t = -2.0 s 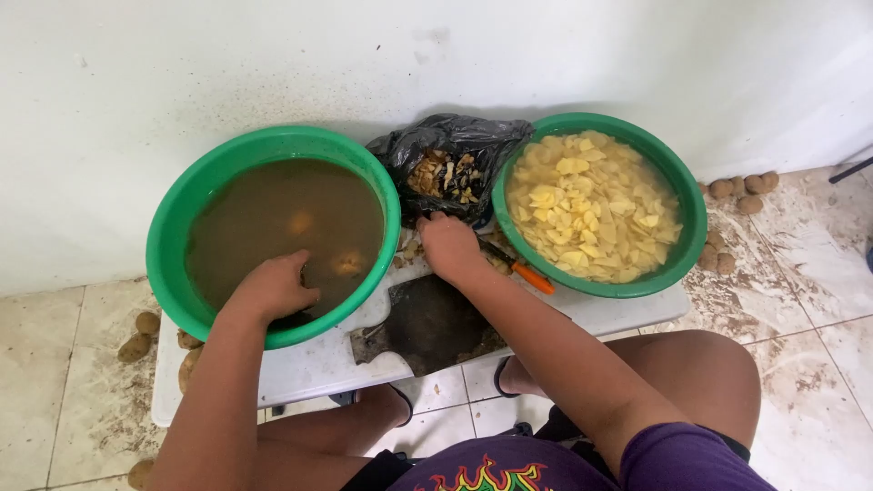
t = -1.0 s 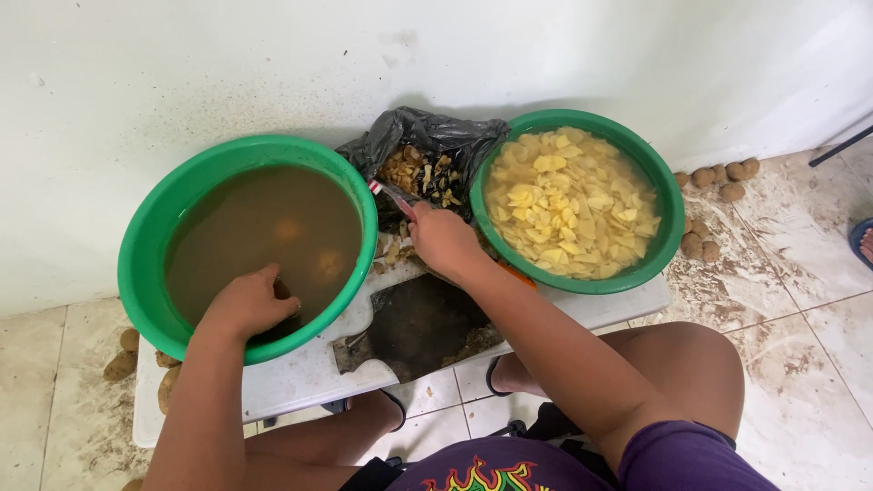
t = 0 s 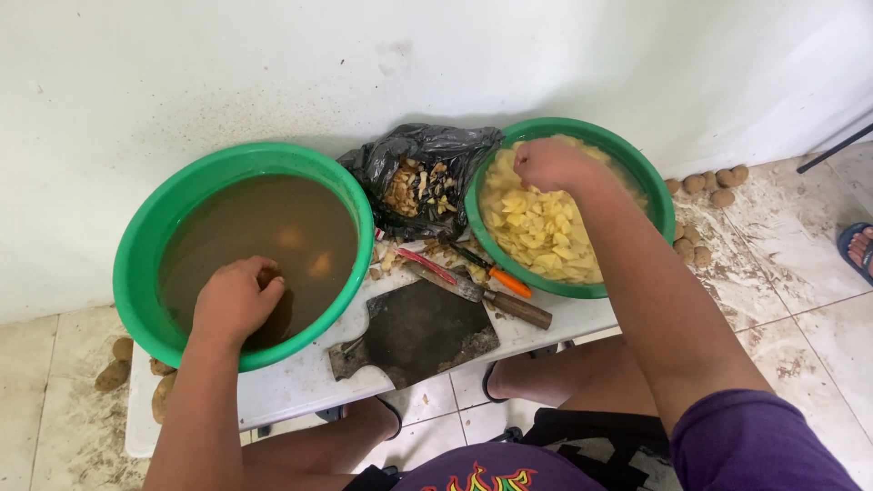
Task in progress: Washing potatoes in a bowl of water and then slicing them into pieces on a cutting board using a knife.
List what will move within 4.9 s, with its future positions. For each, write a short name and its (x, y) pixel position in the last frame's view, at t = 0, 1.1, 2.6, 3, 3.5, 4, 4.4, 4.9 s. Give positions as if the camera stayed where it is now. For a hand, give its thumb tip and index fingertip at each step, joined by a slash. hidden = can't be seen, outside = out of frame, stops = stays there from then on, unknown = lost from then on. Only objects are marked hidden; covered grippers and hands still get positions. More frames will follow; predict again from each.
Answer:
peeled potato: hidden hidden (534, 163) (549, 194) (548, 194) (499, 233) (459, 259) (423, 275)
left hand: (278, 280)/(272, 268) (243, 218)/(280, 201) (265, 244)/(254, 222) (289, 246)/(279, 218) (321, 243)/(310, 214) (501, 283)/(473, 217) (474, 290)/(442, 232) (443, 307)/(408, 250)
right hand: (522, 175)/(519, 177) (500, 223)/(504, 206) (545, 175)/(539, 138) (553, 160)/(552, 163) (555, 156)/(542, 162) (507, 256)/(515, 191) (494, 265)/(489, 229) (504, 214)/(510, 193)

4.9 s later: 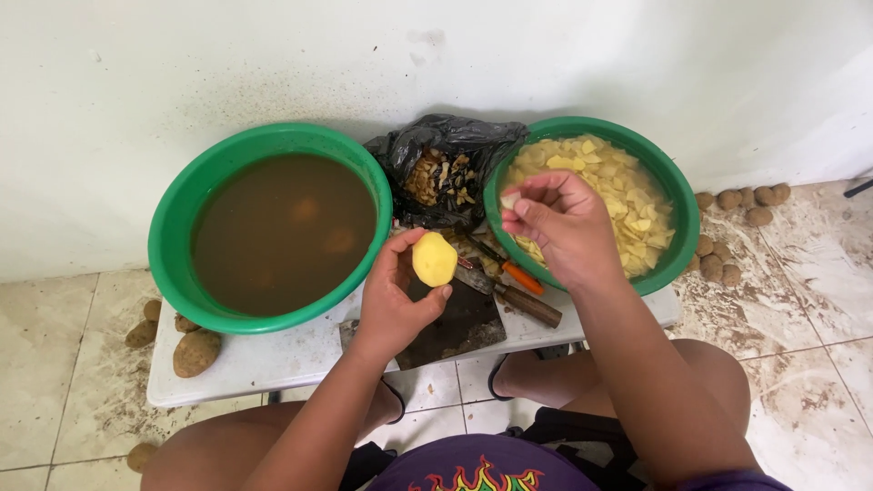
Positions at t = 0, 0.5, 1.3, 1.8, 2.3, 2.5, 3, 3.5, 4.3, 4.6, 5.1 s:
wooden-handled knife: (498, 291) (498, 291) (488, 284) (491, 295) (471, 318) (466, 318) (460, 320) (454, 325) (446, 325) (450, 331) (453, 333)
peeled potato: (434, 259) (417, 272) (433, 302) (435, 309) (436, 302) (435, 302) (435, 304) (436, 306) (436, 304) (437, 304) (419, 306)
left hand: (451, 291)/(421, 234) (430, 304)/(403, 245) (430, 328)/(434, 277) (434, 338)/(434, 291) (430, 324)/(425, 291) (435, 325)/(424, 292) (436, 321)/(423, 307) (433, 322)/(425, 302) (432, 322)/(422, 305) (442, 333)/(422, 302) (421, 329)/(416, 292)
right hand: (518, 205)/(526, 184) (567, 181)/(572, 196) (513, 312)/(508, 285) (509, 327)/(509, 302) (487, 364)/(495, 337) (483, 363)/(489, 337) (479, 362)/(485, 334) (473, 369)/(480, 340) (465, 378)/(475, 354) (467, 377)/(475, 365) (471, 372)/(481, 355)

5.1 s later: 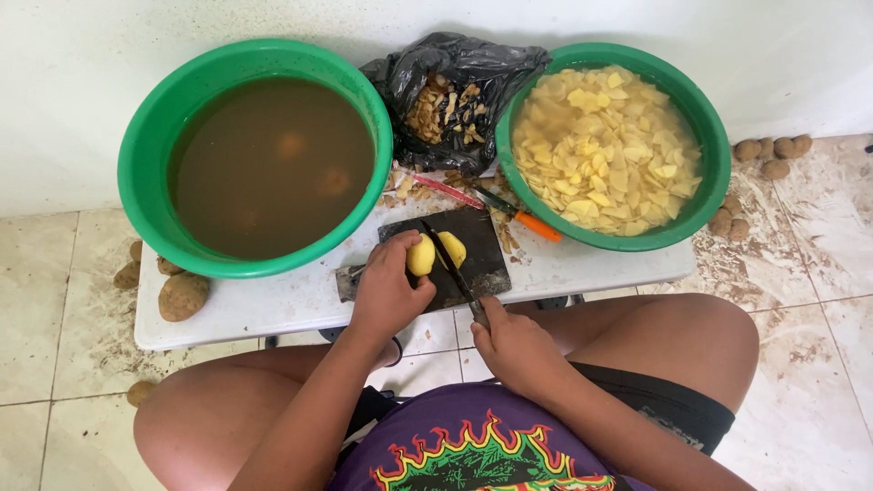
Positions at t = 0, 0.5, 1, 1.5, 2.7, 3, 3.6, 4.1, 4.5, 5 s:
wooden-handled knife: (462, 286) (473, 275) (462, 279) (459, 280) (463, 282) (455, 286) (451, 286) (451, 292) (459, 287) (495, 279)
left hand: (422, 279)/(417, 240) (416, 286)/(422, 250) (428, 271)/(423, 249) (429, 270)/(424, 250) (415, 277)/(420, 247) (414, 271)/(415, 253) (415, 271)/(416, 254) (420, 270)/(416, 251) (422, 274)/(413, 249) (446, 251)/(448, 222)
right hand: (474, 325)/(485, 308) (486, 316)/(495, 293) (476, 324)/(483, 300) (472, 327)/(478, 304) (477, 325)/(488, 308) (470, 331)/(477, 307) (467, 334)/(479, 323) (467, 331)/(477, 316) (474, 328)/(481, 310) (508, 321)/(512, 301)

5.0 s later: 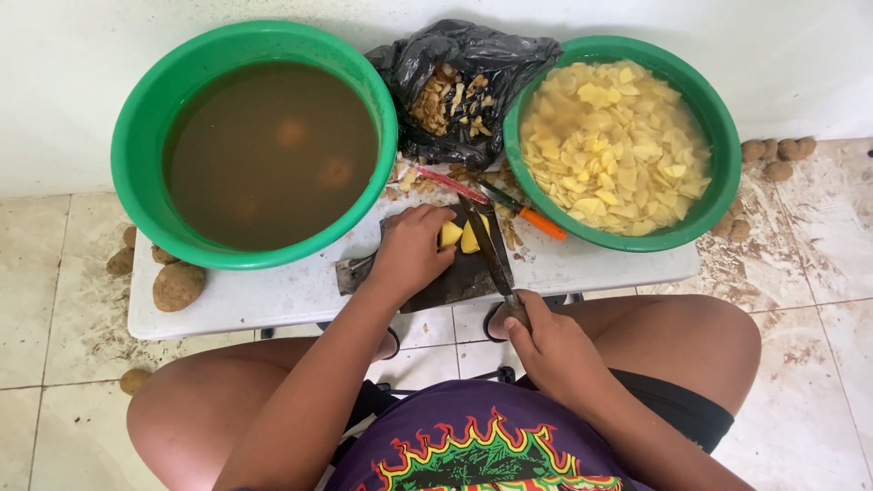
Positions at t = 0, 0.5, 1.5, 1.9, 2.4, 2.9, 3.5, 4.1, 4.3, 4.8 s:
wooden-handled knife: (499, 277) (492, 295) (484, 286) (479, 288) (491, 282) (534, 267) (526, 263) (516, 249) (411, 178) (330, 162)
peeled potato wedge: (450, 233) (452, 241) (455, 256) (458, 254) (456, 255) hidden hidden hidden hidden hidden
left hand: (450, 247)/(452, 217) (419, 252)/(435, 220) (455, 269)/(449, 250) (454, 267)/(449, 251) (454, 269)/(448, 240) (496, 253)/(496, 212) (495, 249)/(494, 219) (490, 249)/(484, 218) (485, 241)/(472, 220) (486, 250)/(466, 222)
right hand: (512, 321)/(516, 300) (513, 345)/(513, 322) (498, 332)/(502, 308) (493, 333)/(502, 325) (507, 332)/(506, 313) (545, 316)/(547, 290) (540, 311)/(541, 291) (526, 297)/(532, 263) (452, 227)/(456, 195) (352, 158)/(364, 163)

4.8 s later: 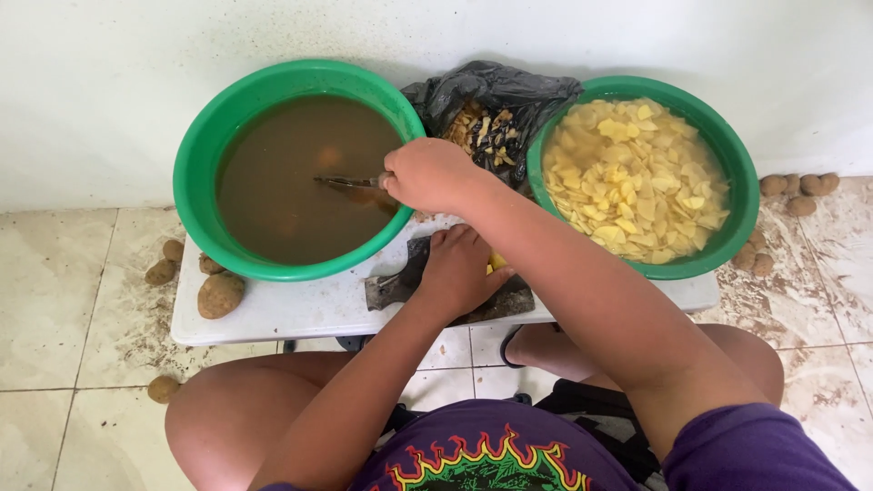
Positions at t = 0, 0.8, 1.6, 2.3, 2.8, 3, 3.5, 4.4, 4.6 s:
wooden-handled knife: (368, 183) (404, 137) (463, 155) (499, 300) (490, 308) (492, 306) (494, 308) (483, 308) (483, 308)
left hand: (509, 269)/(491, 242) (384, 140)/(382, 144) (340, 148)/(351, 137) (403, 242)/(413, 219) (434, 294)/(437, 257) (438, 294)/(441, 262) (447, 295)/(440, 282) stops
right hand: (389, 179)/(398, 184) (446, 173)/(441, 164) (506, 200)/(501, 185) (529, 345)/(529, 312) (521, 359)/(521, 323) (522, 358)/(524, 322) (518, 356)/(517, 320) (511, 360)/(507, 321) (511, 360)/(505, 320)

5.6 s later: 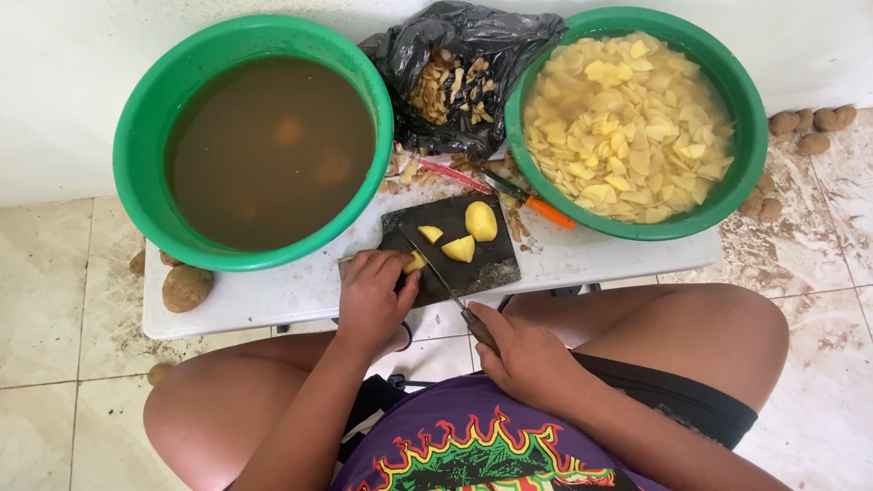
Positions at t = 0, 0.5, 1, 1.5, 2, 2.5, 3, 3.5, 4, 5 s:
wooden-handled knife: (452, 293) (456, 270) (448, 270) (450, 275) stops
peeled potato: (413, 262) (413, 236) stops
left hand: (415, 271)/(412, 261) (414, 245)/(409, 234) stops
right hand: (483, 349)/(474, 305) (478, 313)/(473, 277) (474, 326)/(468, 282) (475, 332)/(469, 288) (467, 338)/(465, 292) (470, 335)/(466, 291) (470, 326)/(462, 285) (477, 337)/(472, 295) (472, 329)/(469, 293) (472, 331)/(468, 295)

